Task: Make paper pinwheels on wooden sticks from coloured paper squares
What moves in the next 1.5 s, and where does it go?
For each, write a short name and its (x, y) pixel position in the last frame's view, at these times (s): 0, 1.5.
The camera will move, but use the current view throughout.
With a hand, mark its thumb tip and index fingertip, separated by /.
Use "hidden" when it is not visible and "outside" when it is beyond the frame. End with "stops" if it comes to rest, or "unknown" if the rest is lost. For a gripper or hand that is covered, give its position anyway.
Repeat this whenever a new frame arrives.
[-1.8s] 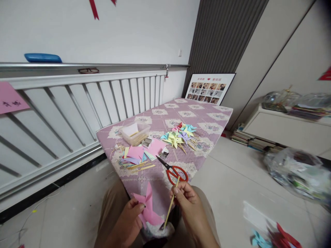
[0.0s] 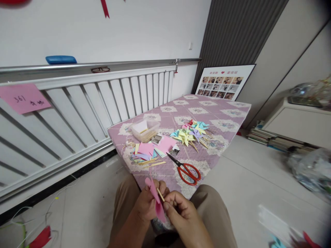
left hand: (154, 192)/(153, 195) (158, 186)/(156, 195)

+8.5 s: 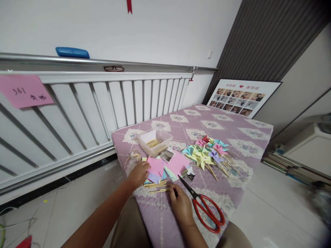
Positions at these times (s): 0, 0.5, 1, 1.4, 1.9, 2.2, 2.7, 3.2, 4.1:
pink paper square: (156, 166) (156, 165) (155, 158) (155, 152) (143, 147) (152, 162) (171, 193) (176, 217) (179, 216)
left hand: (146, 172)/(152, 169) (148, 169)/(151, 168) (147, 159)/(148, 162) (146, 155)/(147, 157) (144, 156)/(145, 153) unknown
right hand: (171, 188)/(169, 188) (171, 188)/(169, 189) (172, 188)/(169, 189) (173, 189)/(170, 190) (173, 190)/(170, 191) (173, 190)/(170, 191) (193, 204)/(177, 195) (184, 215)/(179, 208) (193, 218)/(190, 207)

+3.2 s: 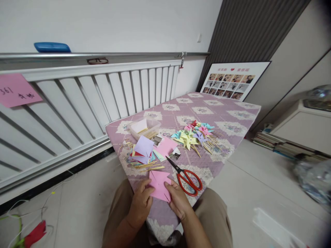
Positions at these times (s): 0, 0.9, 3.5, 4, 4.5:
pink paper square: (160, 185) (163, 185) (151, 181) (152, 182) hidden
left hand: (149, 196)/(155, 190) (158, 186)/(154, 176) unknown
right hand: (164, 182)/(161, 177) (171, 183)/(171, 176) (162, 185)/(164, 191) (165, 182)/(166, 180) (167, 181)/(168, 180)

